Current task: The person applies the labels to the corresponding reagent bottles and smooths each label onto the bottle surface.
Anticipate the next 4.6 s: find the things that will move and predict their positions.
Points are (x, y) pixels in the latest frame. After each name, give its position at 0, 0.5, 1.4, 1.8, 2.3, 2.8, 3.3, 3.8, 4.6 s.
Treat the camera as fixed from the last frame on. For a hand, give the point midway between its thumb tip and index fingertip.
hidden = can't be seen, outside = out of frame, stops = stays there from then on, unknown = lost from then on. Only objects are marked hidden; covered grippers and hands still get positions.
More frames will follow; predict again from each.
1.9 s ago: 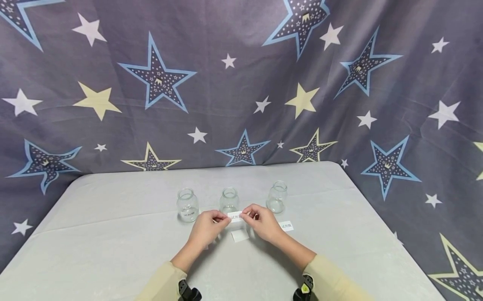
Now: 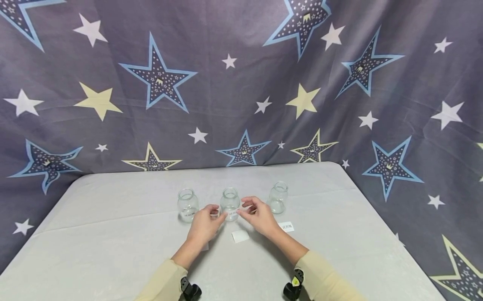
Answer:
left hand: (218, 210) (219, 205) (219, 207) (219, 205) (219, 205) (219, 207) (217, 208) (219, 213) (238, 221)
right hand: (235, 205) (230, 204) (234, 206) (235, 204) (235, 202) (234, 205) (236, 206) (240, 205) (251, 208)

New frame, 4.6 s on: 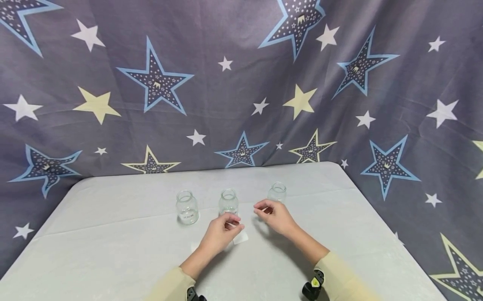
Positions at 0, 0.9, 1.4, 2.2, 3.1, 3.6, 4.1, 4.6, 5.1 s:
white label with handwritten text: (286, 227) (286, 227) (285, 227) (285, 226) (284, 221) (285, 218) (282, 217) stops
left hand: (236, 222) (265, 228) (275, 227) (274, 228) (272, 219) (274, 221) (274, 221) (275, 219) (275, 217)
right hand: (250, 209) (280, 219) (284, 225) (284, 226) (285, 222) (284, 219) (279, 220) stops

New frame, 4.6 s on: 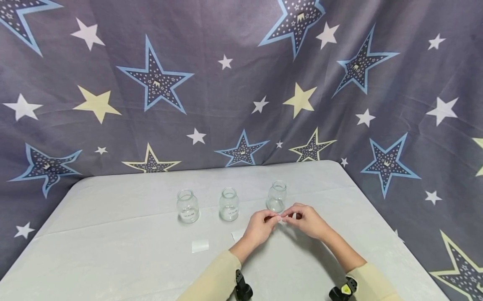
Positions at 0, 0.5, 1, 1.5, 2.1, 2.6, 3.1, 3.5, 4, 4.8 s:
white label with handwritten text: (281, 217) (281, 217) (282, 214) (283, 212) (291, 206) (295, 202) (292, 203) (290, 204) (284, 207) (280, 211)
white label backing paper: hidden hidden hidden (282, 214) (284, 214) (287, 219) (284, 226) stops
left hand: (275, 217) (275, 215) (274, 215) (273, 217) (274, 220) (277, 224) (275, 232) (275, 227) (274, 210) (273, 206)
right hand: (277, 217) (277, 216) (279, 213) (283, 209) (293, 203) (297, 200) (294, 201) (292, 202) (285, 205) (277, 212)

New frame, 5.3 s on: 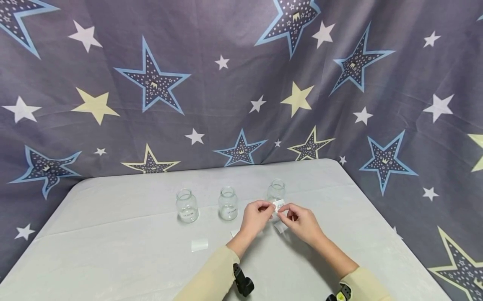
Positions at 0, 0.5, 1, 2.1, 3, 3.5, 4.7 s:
right hand: (274, 213) (280, 205) (280, 210) (280, 205) (279, 204) (280, 201) (278, 195)

